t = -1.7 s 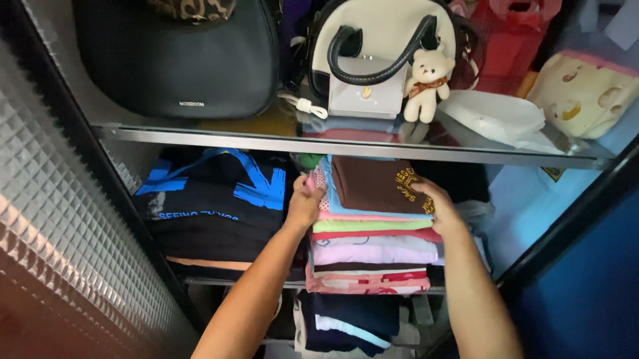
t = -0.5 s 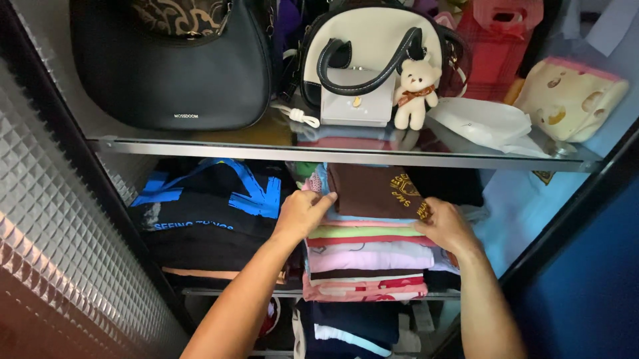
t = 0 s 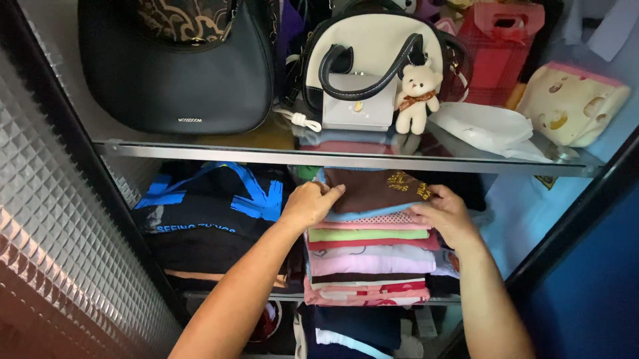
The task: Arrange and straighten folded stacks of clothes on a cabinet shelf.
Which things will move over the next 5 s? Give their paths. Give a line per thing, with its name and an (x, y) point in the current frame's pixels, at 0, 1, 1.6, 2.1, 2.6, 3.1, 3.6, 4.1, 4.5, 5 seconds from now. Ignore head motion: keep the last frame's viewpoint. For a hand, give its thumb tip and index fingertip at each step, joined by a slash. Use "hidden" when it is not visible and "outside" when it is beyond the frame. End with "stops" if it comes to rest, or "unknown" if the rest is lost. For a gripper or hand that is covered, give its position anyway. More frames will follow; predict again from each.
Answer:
folded brown printed and light blue clothes: (377, 193) (378, 193) (379, 194) (378, 195) (374, 205) (372, 199) (370, 203) (370, 203) (369, 197) (358, 155)
left hand: (342, 188)/(330, 202) (333, 195)/(321, 217) (331, 199)/(335, 199) (342, 182)/(332, 176) (339, 181)/(337, 175) (342, 188)/(336, 173) (338, 189)/(333, 177) (338, 189)/(330, 172) (336, 179)/(338, 176) (336, 135)/(326, 130)
right hand: (420, 205)/(420, 191) (416, 190)/(415, 168) (415, 195)/(412, 172) (415, 192)/(411, 169) (413, 194)/(412, 166) (407, 197)/(405, 176) (405, 201)/(404, 180) (411, 204)/(406, 179) (402, 192)/(395, 177) (410, 144)/(412, 128)

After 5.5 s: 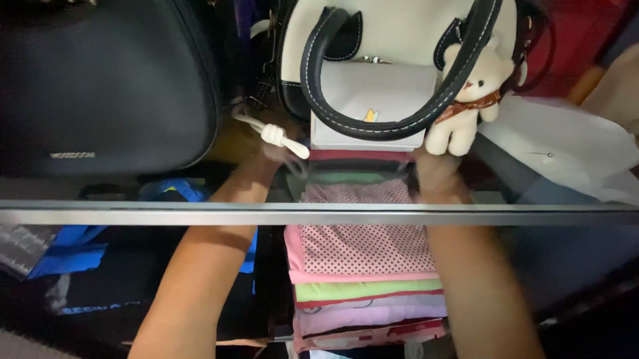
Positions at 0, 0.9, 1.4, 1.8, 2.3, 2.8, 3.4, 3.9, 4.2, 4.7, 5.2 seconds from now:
pink polka-dot garment: (361, 239) (361, 239) (361, 239) (361, 239) (361, 239) (361, 239) (360, 217) (359, 221) (360, 212) (360, 207) (359, 222)
plain pink folded garment: (361, 278) (361, 278) (361, 278) (361, 278) (361, 278) (365, 271) (364, 257) (369, 275) (371, 269) (371, 271) (380, 311)
left hand: (307, 130)/(297, 122) (300, 143)/(291, 136) (304, 142)/(293, 132) (310, 148)/(297, 138) (325, 188)/(310, 174) (285, 266)/(284, 250) (264, 262)/(272, 237) (270, 230)/(287, 222) (280, 214)/(288, 206) (310, 211)/(289, 182) (292, 235)/(282, 211)
right hand: (414, 139)/(416, 120) (391, 119)/(392, 109) (390, 122)/(390, 117) (432, 109)/(405, 97) (424, 262)/(417, 228) (432, 259)/(436, 237) (442, 227)/(444, 211) (421, 210)/(427, 195) (412, 207)/(416, 189) (412, 204)/(421, 164) (419, 221)/(420, 194)

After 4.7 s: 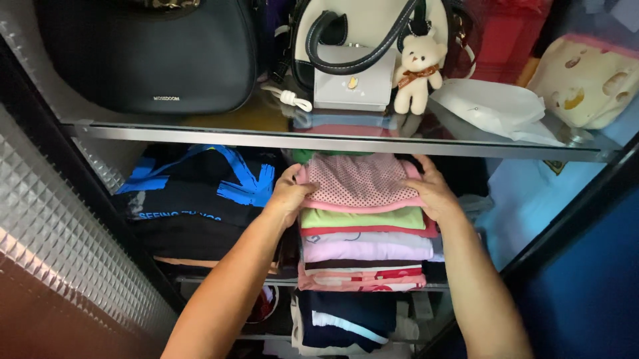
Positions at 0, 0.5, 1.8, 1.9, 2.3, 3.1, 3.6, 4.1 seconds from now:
pink polka-dot garment: (357, 182) (356, 191) (330, 183) (325, 189) (284, 181) (356, 186) (355, 189) (356, 192)
plain pink folded garment: (359, 208) (361, 222) stops
left hand: (318, 185)/(302, 165) (303, 198)/(296, 184) (319, 198)/(343, 192) (320, 196)/(351, 186) (248, 173)/(274, 154) (296, 154)/(320, 152) (325, 176)/(311, 144) (322, 184)/(310, 164)
right hand: (400, 183)/(408, 153) (407, 197)/(408, 177) (358, 193)/(350, 173) (350, 207)/(341, 185) (360, 209)/(354, 184) (390, 182)/(400, 149) (388, 187)/(396, 155) (391, 195)/(396, 170)

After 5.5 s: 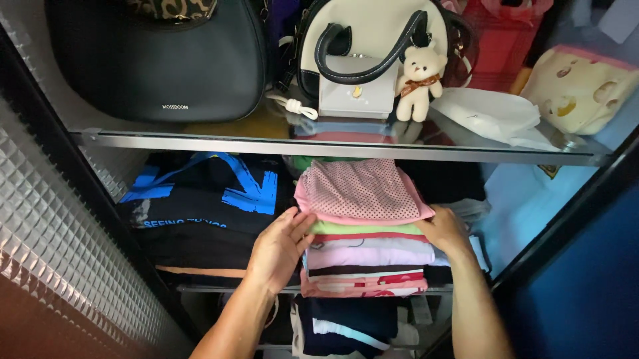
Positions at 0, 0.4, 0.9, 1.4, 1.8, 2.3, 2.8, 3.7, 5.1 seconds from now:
pink polka-dot garment: (359, 190) (362, 190) (359, 190) (362, 189) (364, 182) (360, 187) (342, 197) stops
lime green folded garment: (364, 228) (369, 228) (366, 228) (367, 227) (367, 219) (454, 179) (470, 175) (472, 197) (355, 180)
left hand: (287, 214)/(299, 207) (287, 208)/(300, 202) (305, 182)/(315, 188) (328, 183)/(313, 165) (325, 171)/(315, 148) (324, 192)/(312, 169) (369, 181)/(362, 168) (400, 173)/(400, 159) (318, 178)/(321, 161)
right hand: (412, 215)/(420, 211) (416, 214)/(419, 215) (412, 208)/(414, 207) (410, 208)/(408, 200) (413, 184)/(410, 178) (500, 164)/(508, 155) (529, 161)/(534, 151) (528, 209)/(537, 186) (394, 190)/(394, 178)

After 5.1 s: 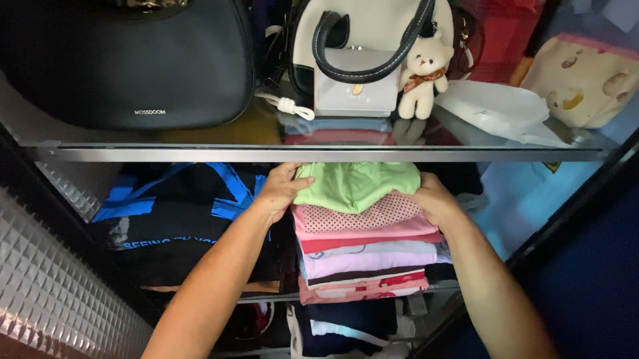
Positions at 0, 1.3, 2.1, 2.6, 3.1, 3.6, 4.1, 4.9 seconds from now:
pink polka-dot garment: (359, 218) (430, 187) (467, 180) (492, 239) (394, 221) (369, 206) (366, 204) (385, 208)
lime green folded garment: (356, 185) (368, 186) (352, 199) stops
left hand: (314, 180)/(316, 162) (314, 190)/(311, 169) (386, 184)/(386, 183) (412, 221)/(427, 213) (351, 179)/(351, 160) (327, 176)/(325, 159) (330, 178)/(322, 162) (328, 204)/(320, 172)
right hand: (393, 190)/(391, 177) (446, 156)/(449, 144) (522, 158)/(515, 142) (548, 206)/(527, 184) (434, 202)/(441, 166) (403, 192)/(416, 144) (393, 180)/(410, 148) (434, 204)/(452, 173)

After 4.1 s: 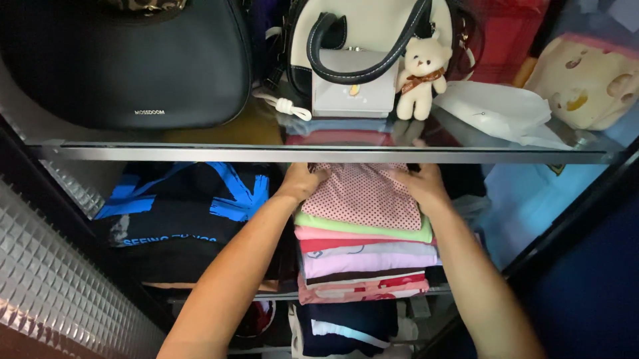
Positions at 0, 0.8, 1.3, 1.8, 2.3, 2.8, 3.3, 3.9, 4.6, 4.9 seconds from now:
pink polka-dot garment: (361, 195) (374, 196) (384, 215) (372, 201) (365, 192) (362, 194) (362, 194) (363, 192) (360, 190) (365, 185)
lime green folded garment: (363, 230) (363, 230) (363, 230) (363, 230) (363, 230) (363, 230) (361, 229) (365, 226) (363, 224) (369, 216)
left hand: (330, 171)/(322, 156) (324, 195)/(317, 163) (339, 216)/(323, 208) (320, 177)/(318, 160) (317, 165)/(314, 153) (318, 162)/(305, 156) (302, 207)/(293, 211) (300, 214)/(296, 214) (309, 187)/(311, 190) (322, 185)/(311, 164)
right hand: (392, 174)/(410, 143) (429, 196)/(446, 165) (480, 212)/(477, 180) (424, 182)/(433, 172) (414, 166)/(416, 149) (412, 172)/(422, 186) (424, 217)/(434, 229) (429, 216)/(425, 224) (411, 177)/(412, 170) (399, 175)/(411, 139)

